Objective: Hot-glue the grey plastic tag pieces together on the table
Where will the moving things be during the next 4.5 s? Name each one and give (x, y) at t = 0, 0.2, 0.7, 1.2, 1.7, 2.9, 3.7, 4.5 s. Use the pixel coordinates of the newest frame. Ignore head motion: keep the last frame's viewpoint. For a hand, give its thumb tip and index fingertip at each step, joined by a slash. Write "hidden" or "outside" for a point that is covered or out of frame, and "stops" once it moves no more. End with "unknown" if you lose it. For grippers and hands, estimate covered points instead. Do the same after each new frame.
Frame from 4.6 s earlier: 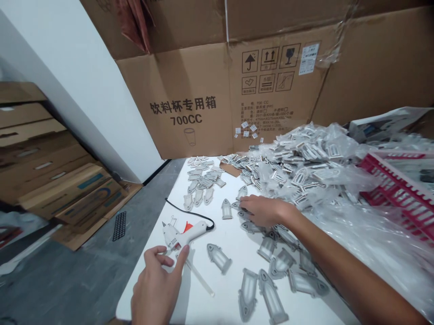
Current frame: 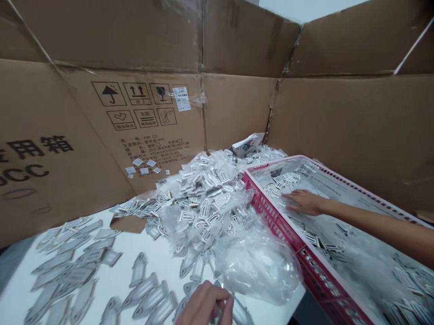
small clear plastic bag: hidden hidden (202, 240) (185, 228) (264, 176) hidden hidden hidden
small clear plastic bag: hidden hidden hidden hidden (165, 228) outside (248, 287) hidden
right hand: (287, 207)/(281, 199) (288, 192)/(286, 193) (226, 238)/(226, 240) (187, 230)/(187, 226) (267, 178)/(265, 177) (263, 250)/(258, 246) (344, 224)/(341, 223) (285, 199)/(283, 202)

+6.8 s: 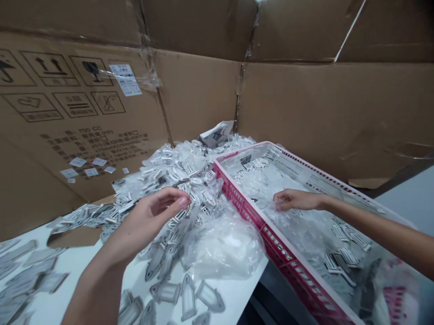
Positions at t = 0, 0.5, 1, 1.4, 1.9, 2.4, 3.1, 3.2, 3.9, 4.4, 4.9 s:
small clear plastic bag: (288, 217) (266, 201) hidden hidden hidden hidden hidden hidden hidden hidden hidden
crumpled clear plastic bag: hidden hidden hidden (180, 231) (160, 223) (146, 219) (132, 220) (130, 222) (138, 217) (216, 158) (299, 180)
white slotted tag piece: hidden hidden hidden hidden (162, 239) (152, 234) (146, 230) (142, 228) (143, 227) (141, 216) (123, 198)
left hand: (188, 201)/(189, 200) (178, 216)/(177, 213) (152, 233)/(148, 230) (170, 243)/(165, 231) (160, 224)/(156, 222) (145, 226)/(142, 217) (139, 227)/(136, 218) (137, 224)/(134, 218) (139, 226)/(138, 221) (143, 218)/(137, 217) (132, 195)/(127, 195)
right hand: (277, 209)/(282, 209) (254, 191)/(257, 191) (245, 164)/(247, 162) (222, 164)/(223, 164) (164, 232)/(166, 222) (146, 226)/(159, 222) (137, 214)/(146, 217) (134, 222)/(142, 214) (137, 203)/(145, 210) (224, 152)/(227, 152) (307, 172)/(311, 174)

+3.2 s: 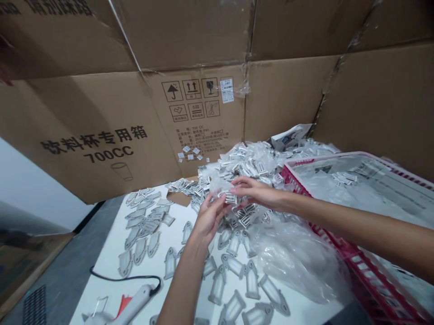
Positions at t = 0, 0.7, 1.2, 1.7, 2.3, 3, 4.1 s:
crumpled clear plastic bag: (223, 191) (228, 190) (302, 155) (431, 208) hidden hidden hidden
small clear plastic bag: hidden hidden hidden hidden hidden (273, 181) (284, 177)
white slotted tag piece: (231, 199) (229, 199) (225, 191) (211, 174) hidden hidden hidden
left hand: (228, 195)/(223, 190) (228, 196)/(225, 193) (228, 192)/(221, 191) (217, 174)/(213, 173) (232, 182)/(228, 183) (269, 174)/(259, 174) (275, 178)/(280, 175)
right hand: (230, 192)/(231, 188) (231, 179)/(235, 186) (315, 150)/(318, 151) outside (398, 188)/(409, 192) (286, 196)/(279, 183) (284, 171)/(289, 177)

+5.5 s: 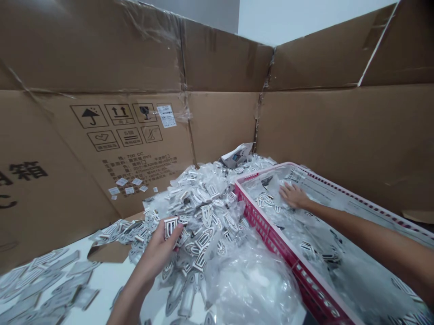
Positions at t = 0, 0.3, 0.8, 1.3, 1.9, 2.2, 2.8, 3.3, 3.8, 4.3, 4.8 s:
white slotted tag piece: (171, 227) (174, 229) (180, 235) (192, 222) hidden hidden hidden hidden hidden hidden hidden
left hand: (187, 221)/(182, 221) (187, 225)/(182, 224) (190, 234)/(186, 224) (195, 232)/(199, 222) outside outside outside unknown
right hand: (278, 194)/(278, 187) (270, 197)/(268, 193) (278, 187)/(278, 185) (260, 183)/(260, 177) (159, 281)/(167, 282) (154, 306)/(166, 308) outside outside outside outside outside

